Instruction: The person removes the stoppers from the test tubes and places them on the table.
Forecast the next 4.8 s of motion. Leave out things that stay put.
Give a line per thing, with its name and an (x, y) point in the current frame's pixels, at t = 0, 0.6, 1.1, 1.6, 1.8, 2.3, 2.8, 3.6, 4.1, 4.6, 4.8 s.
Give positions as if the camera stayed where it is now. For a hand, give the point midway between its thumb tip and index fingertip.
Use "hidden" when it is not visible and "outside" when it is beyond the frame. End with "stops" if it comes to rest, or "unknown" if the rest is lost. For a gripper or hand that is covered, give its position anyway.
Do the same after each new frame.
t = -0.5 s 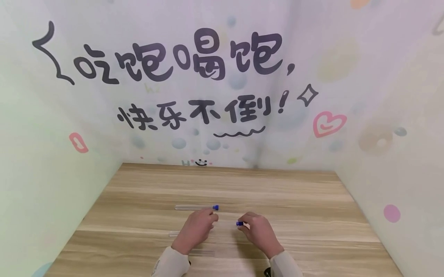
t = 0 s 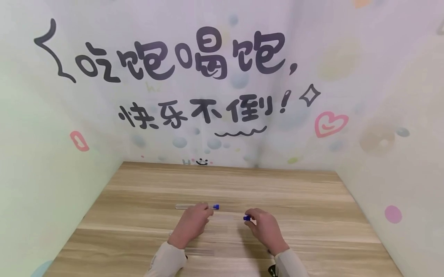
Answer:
blue stopper: (247, 219) (255, 214) (259, 212) (264, 211) (265, 213) (267, 215) (267, 215) (266, 216) (268, 215) hidden hidden
clear test tube: (215, 215) (210, 211) (205, 211) (200, 212) (200, 212) (198, 215) (196, 218) stops
left hand: (208, 217) (203, 214) (200, 211) (197, 212) (197, 212) (193, 215) (191, 215) (190, 216) (193, 213) (194, 206) (195, 203)
right hand: (244, 219) (253, 215) (257, 213) (262, 213) (263, 214) (265, 217) (266, 217) (265, 217) (262, 212) (253, 205) (250, 203)

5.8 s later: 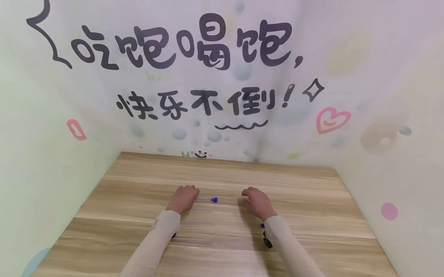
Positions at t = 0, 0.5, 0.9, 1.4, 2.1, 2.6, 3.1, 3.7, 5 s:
blue stopper: (214, 200) (219, 198) (226, 196) (233, 196) (236, 198) (237, 198) (238, 195) (244, 191) (262, 198)
clear test tube: (198, 199) (203, 197) (208, 194) (213, 194) (216, 195) (216, 195) (215, 194) (210, 192) (197, 195)
left hand: (193, 197) (198, 195) (203, 194) (209, 193) (210, 193) (210, 193) (212, 193) (206, 189) (193, 193)
right hand: (242, 198) (237, 197) (233, 196) (231, 198) (233, 200) (235, 200) (236, 197) (242, 191) (262, 198)

